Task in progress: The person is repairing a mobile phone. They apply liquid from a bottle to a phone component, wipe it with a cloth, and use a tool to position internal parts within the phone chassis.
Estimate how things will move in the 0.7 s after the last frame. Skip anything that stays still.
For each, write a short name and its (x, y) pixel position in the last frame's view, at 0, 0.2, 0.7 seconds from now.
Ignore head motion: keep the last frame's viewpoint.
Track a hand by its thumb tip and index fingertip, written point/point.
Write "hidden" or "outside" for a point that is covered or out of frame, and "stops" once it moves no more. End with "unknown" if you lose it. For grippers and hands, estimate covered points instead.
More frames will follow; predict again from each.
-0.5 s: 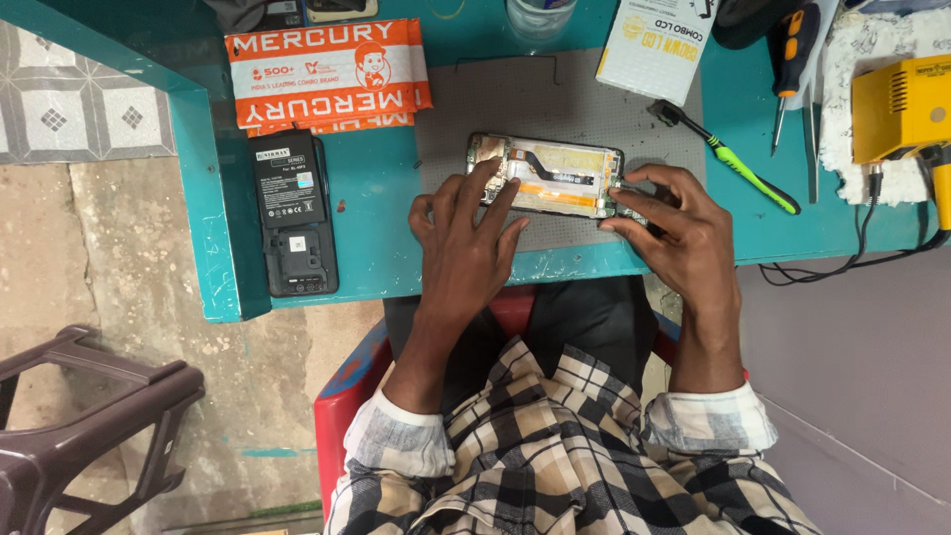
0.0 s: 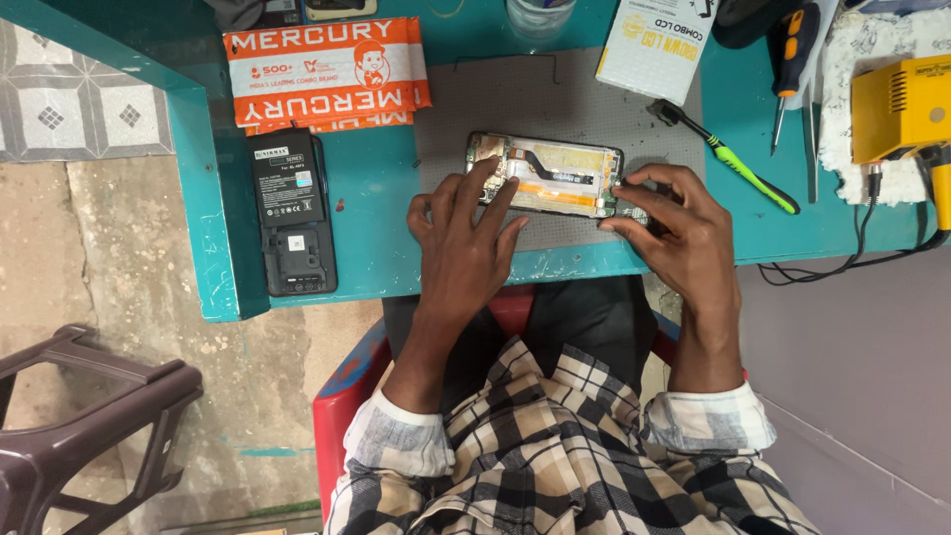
right hand: (602, 231)/(616, 188) (614, 218)/(627, 178) (639, 103)/(632, 93)

